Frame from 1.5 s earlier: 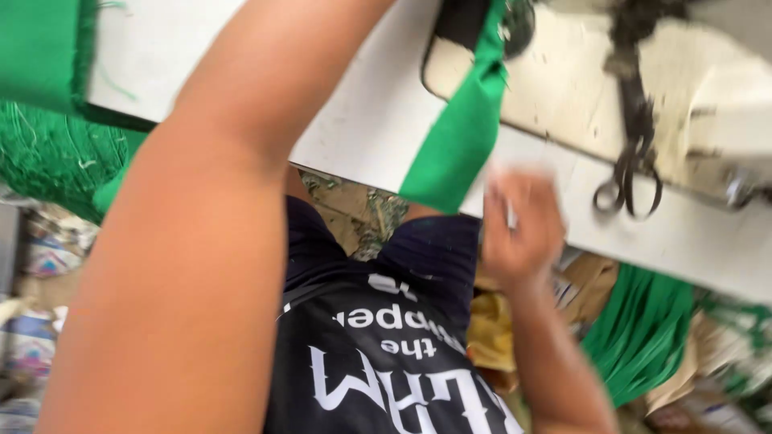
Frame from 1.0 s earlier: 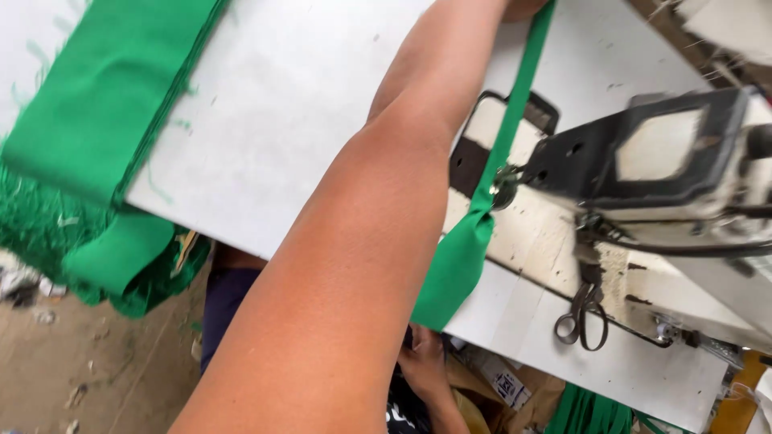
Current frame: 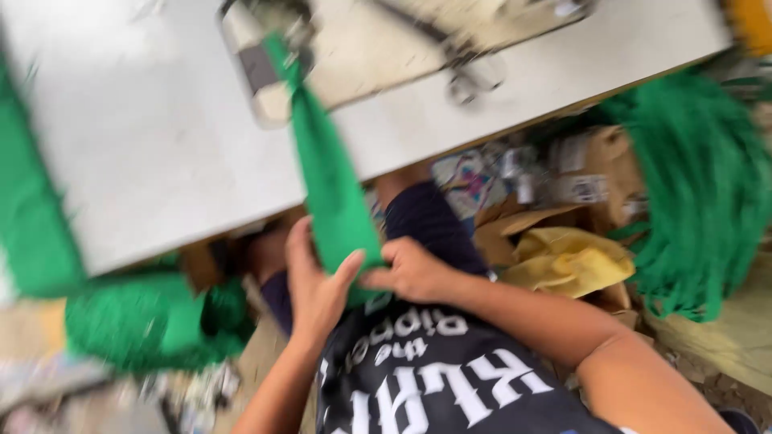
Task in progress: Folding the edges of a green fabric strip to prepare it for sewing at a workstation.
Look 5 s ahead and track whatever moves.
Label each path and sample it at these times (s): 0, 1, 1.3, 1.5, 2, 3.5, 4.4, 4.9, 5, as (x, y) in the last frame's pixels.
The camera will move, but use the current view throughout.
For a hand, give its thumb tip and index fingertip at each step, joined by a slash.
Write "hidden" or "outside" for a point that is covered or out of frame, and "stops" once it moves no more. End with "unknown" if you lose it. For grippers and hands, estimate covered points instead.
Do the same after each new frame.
green fabric strip: (328, 175) (364, 220) (364, 225) (369, 231) (347, 246) (342, 250) (353, 221) (361, 223) (361, 224)
left hand: (359, 256)/(321, 226) (372, 294)/(381, 286) (362, 310)/(377, 304) (374, 315)/(382, 310) (361, 324)/(361, 332) (376, 340)/(355, 318) (333, 212)/(326, 202) (359, 198)/(343, 192) (364, 189)/(347, 189)
right hand: (362, 285)/(362, 282) (405, 293)/(406, 289) (408, 299)/(413, 299) (406, 300)/(414, 301) (373, 314)/(387, 324) (383, 324)/(365, 331) (382, 302)/(377, 300) (394, 296)/(384, 293) (394, 295)/(384, 293)

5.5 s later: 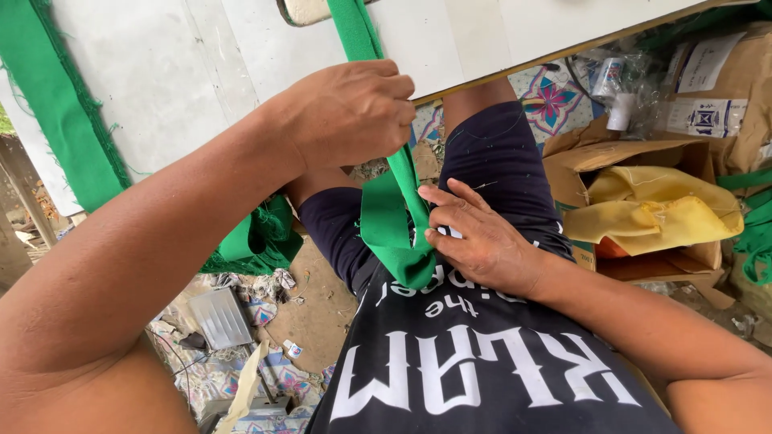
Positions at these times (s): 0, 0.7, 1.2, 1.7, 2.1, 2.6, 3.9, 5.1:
green fabric strip: (401, 166) (409, 159) (402, 160) (407, 168) (411, 179) (411, 186) (359, 67) (372, 106)
left hand: (397, 119)/(382, 132) (394, 122)/(390, 134) (400, 134)/(377, 140) (390, 130)/(391, 138) (389, 130)/(390, 148) (395, 151)/(388, 172) (413, 166)/(416, 174) (350, 28)/(335, 38)
right hand: (437, 235)/(434, 238) (440, 219)/(442, 221) (442, 230)/(441, 231) (437, 226)/(445, 236) (441, 227)/(443, 233) (444, 231)/(440, 237) (421, 267)/(419, 246) (416, 238)/(416, 239)

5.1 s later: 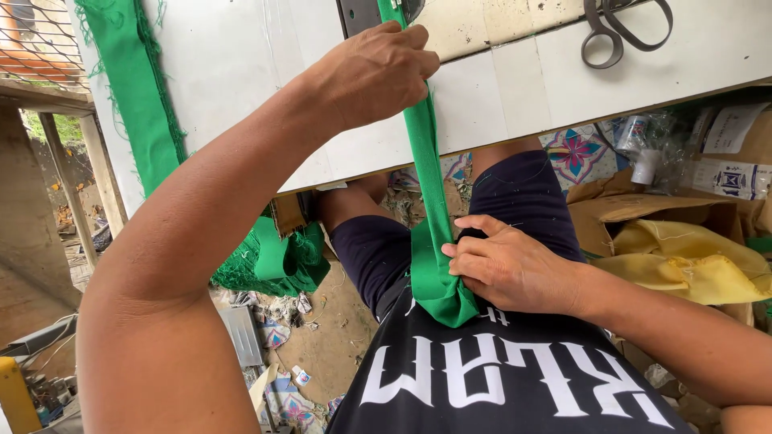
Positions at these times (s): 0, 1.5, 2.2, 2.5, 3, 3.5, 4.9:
green fabric strip: (425, 151) (423, 154) (418, 167) (417, 169) (413, 151) (412, 153) (414, 124)
left hand: (410, 84)/(396, 92) (397, 88)/(421, 104) (412, 102)/(406, 103) (421, 102)/(407, 103) (416, 106)/(404, 108) (412, 93)/(402, 103) (399, 39)/(397, 44)
right hand: (456, 272)/(456, 272) (460, 274)/(467, 287) (441, 277)/(446, 285) (449, 268)/(448, 277) (451, 233)/(453, 241) (453, 240)/(456, 250) (447, 242)/(454, 248)

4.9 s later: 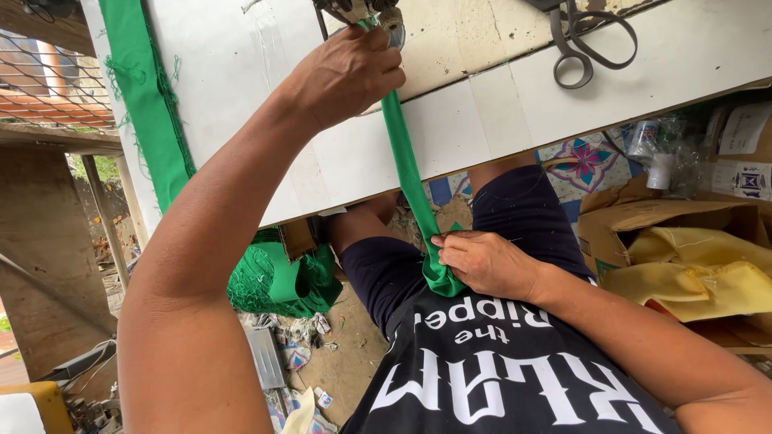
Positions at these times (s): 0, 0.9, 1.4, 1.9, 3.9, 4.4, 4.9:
green fabric strip: (403, 151) (404, 184) (393, 166) (391, 171) (377, 146) (371, 131) (375, 110)
left hand: (384, 75)/(382, 80) (404, 137)/(397, 115) unknown
right hand: (443, 260)/(450, 266) (433, 291)/(436, 291) (414, 257)/(419, 261) (413, 248)/(412, 248) (385, 121)/(388, 124) (377, 93)/(374, 91) (389, 63)/(372, 56)

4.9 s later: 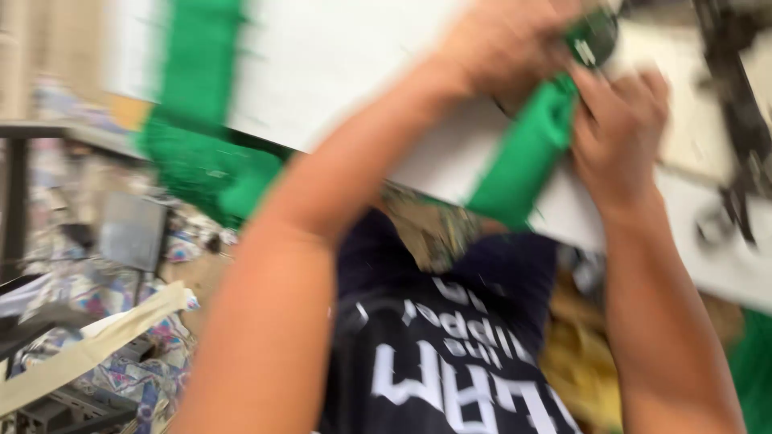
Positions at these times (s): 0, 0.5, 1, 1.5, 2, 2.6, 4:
green fabric strip: (537, 133) (552, 110) (555, 98) (549, 121) (542, 139) (545, 150) (509, 281)
left hand: (560, 63)/(585, 38) (571, 49)/outside (534, 126)/(558, 59) (444, 301)/(428, 208) (466, 283)/(460, 279) (469, 294)/(456, 294) (459, 341)/(451, 345)
right hand: (582, 92)/(568, 69) (589, 89)/(575, 65) (504, 252)/(503, 249) (478, 249)/(473, 234) (469, 295)/(471, 281) (497, 301)/(490, 309) (472, 339)/(483, 349)

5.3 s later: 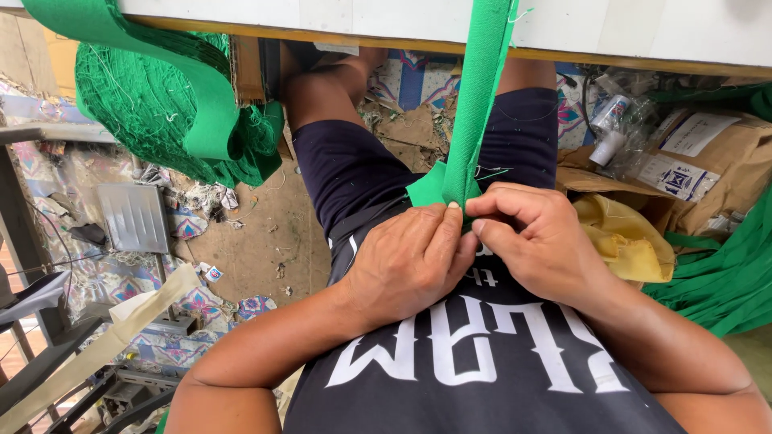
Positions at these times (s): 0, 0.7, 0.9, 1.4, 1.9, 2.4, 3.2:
green fabric strip: (475, 102) (489, 77) (483, 99) (491, 84) (494, 93) (496, 96) (491, 104)
left hand: (473, 227)/(461, 208) (455, 225)/(455, 229) (459, 76)/(480, 70) (502, 58)/(478, 43) (508, 49)/(492, 52) (528, 49)/(493, 56) (492, 61)/(475, 67)
right hand: (477, 215)/(462, 223) (469, 213)/(464, 193) (465, 191)/(461, 181) (470, 194)/(468, 185) (477, 190)/(472, 186) (509, 184)/(495, 190) (495, 196)/(492, 196)

